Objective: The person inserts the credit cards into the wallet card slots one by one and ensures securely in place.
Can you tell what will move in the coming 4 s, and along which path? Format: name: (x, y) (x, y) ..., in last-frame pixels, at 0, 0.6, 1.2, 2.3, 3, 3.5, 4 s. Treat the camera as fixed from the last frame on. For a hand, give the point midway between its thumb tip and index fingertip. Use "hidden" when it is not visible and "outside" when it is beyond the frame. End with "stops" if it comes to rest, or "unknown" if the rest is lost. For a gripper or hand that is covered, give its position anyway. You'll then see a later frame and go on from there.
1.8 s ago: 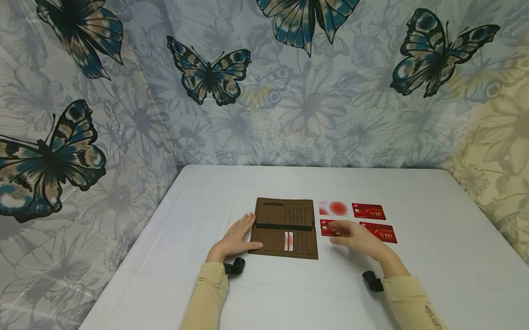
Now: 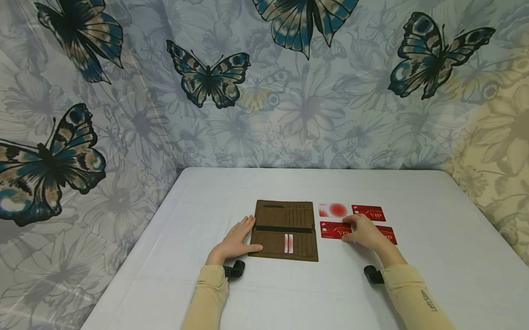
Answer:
red VIP card: (336, 230) (336, 230) (336, 229) (337, 230) (321, 230) (311, 233) (308, 237)
right hand: (350, 230) (350, 230) (351, 229) (353, 226) (338, 226) (327, 229) (325, 233)

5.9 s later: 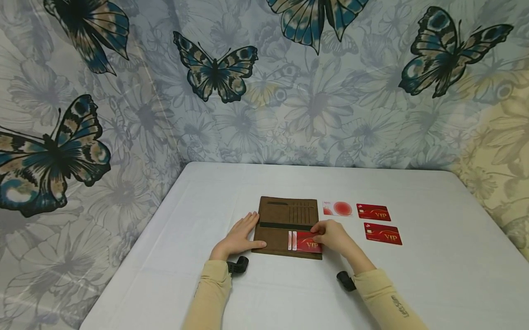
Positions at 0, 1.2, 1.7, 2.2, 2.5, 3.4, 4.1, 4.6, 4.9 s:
right hand: (320, 238) (317, 240) (322, 249) (320, 250) (318, 251) (311, 250) stops

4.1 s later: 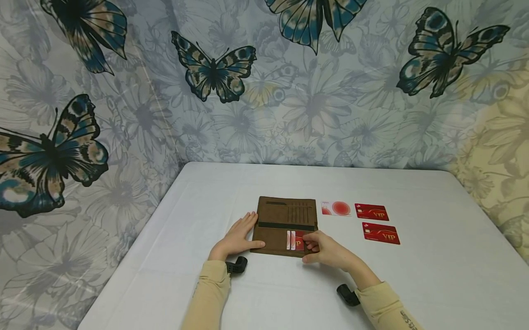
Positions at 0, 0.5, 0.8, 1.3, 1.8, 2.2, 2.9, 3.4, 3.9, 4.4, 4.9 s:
right hand: (309, 250) (309, 251) (309, 252) (308, 249) (309, 250) (307, 251) (307, 252) (309, 251) (338, 243) (379, 225) (393, 225)

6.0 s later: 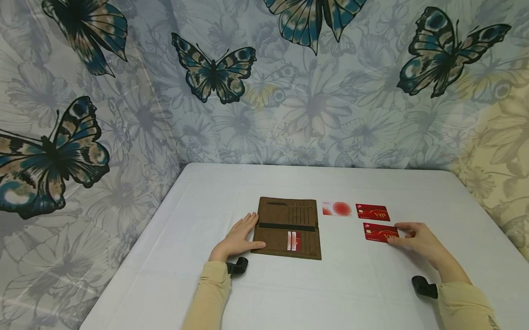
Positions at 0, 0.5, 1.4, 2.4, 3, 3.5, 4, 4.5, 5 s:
red VIP card: (381, 233) (382, 233) (382, 233) (328, 230) (316, 231) (316, 237) (317, 242) (315, 242) (309, 242)
right hand: (401, 233) (401, 234) (405, 230) (350, 228) (336, 228) (336, 234) (334, 239) (333, 241) (327, 238)

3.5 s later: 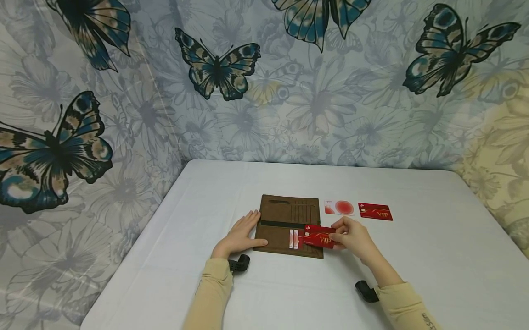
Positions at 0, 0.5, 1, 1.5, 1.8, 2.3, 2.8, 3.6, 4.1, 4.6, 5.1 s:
red VIP card: (319, 237) (320, 241) (318, 241) (312, 241) (309, 240) stops
right hand: (338, 233) (337, 238) (336, 240) (330, 237) (323, 236) (319, 235) (322, 236) (323, 245) stops

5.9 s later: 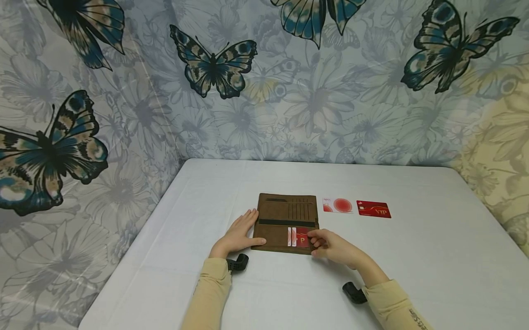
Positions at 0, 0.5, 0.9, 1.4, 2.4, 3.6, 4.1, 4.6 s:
right hand: (316, 247) (315, 247) (314, 247) (314, 248) (315, 246) (350, 206) (355, 199) (354, 202)

